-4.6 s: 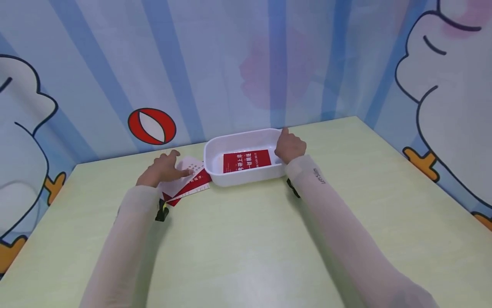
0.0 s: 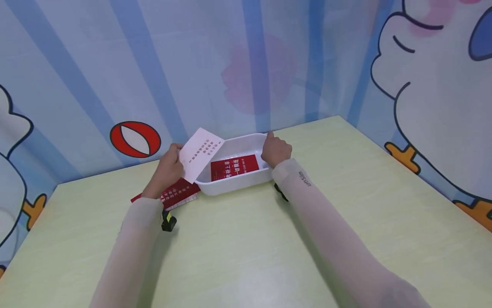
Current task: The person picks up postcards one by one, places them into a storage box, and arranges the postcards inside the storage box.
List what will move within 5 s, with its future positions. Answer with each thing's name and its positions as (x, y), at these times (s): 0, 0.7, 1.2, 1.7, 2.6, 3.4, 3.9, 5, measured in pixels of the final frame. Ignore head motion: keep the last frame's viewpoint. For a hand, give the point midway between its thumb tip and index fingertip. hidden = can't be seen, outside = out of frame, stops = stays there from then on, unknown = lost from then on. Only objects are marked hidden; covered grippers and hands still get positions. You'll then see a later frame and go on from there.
pale pink postcard with red text: (200, 154) (217, 148) (226, 148) (228, 151) (232, 159) (233, 158) (235, 158) (237, 161)
left hand: (189, 151) (202, 146) (210, 146) (212, 148) (220, 153) (225, 158) (226, 160) (227, 162)

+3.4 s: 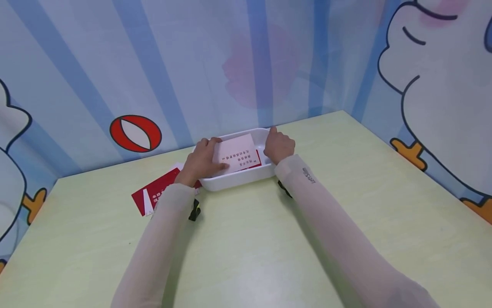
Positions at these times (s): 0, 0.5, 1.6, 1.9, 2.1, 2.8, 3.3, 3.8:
left hand: (226, 154) (227, 155) (229, 158) (230, 160) (230, 161) stops

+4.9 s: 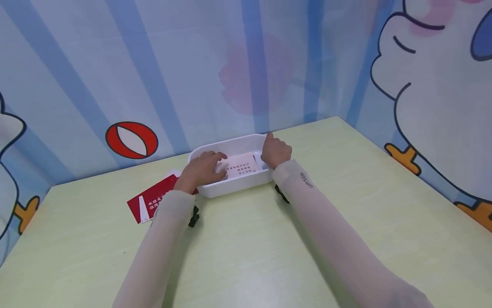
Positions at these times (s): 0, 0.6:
left hand: (227, 165) (224, 155)

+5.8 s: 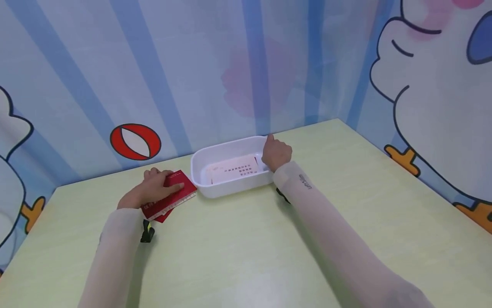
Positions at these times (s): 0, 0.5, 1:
red postcard with small white text: (168, 193) (163, 186) (166, 173)
left hand: (182, 181) (168, 171) (172, 160)

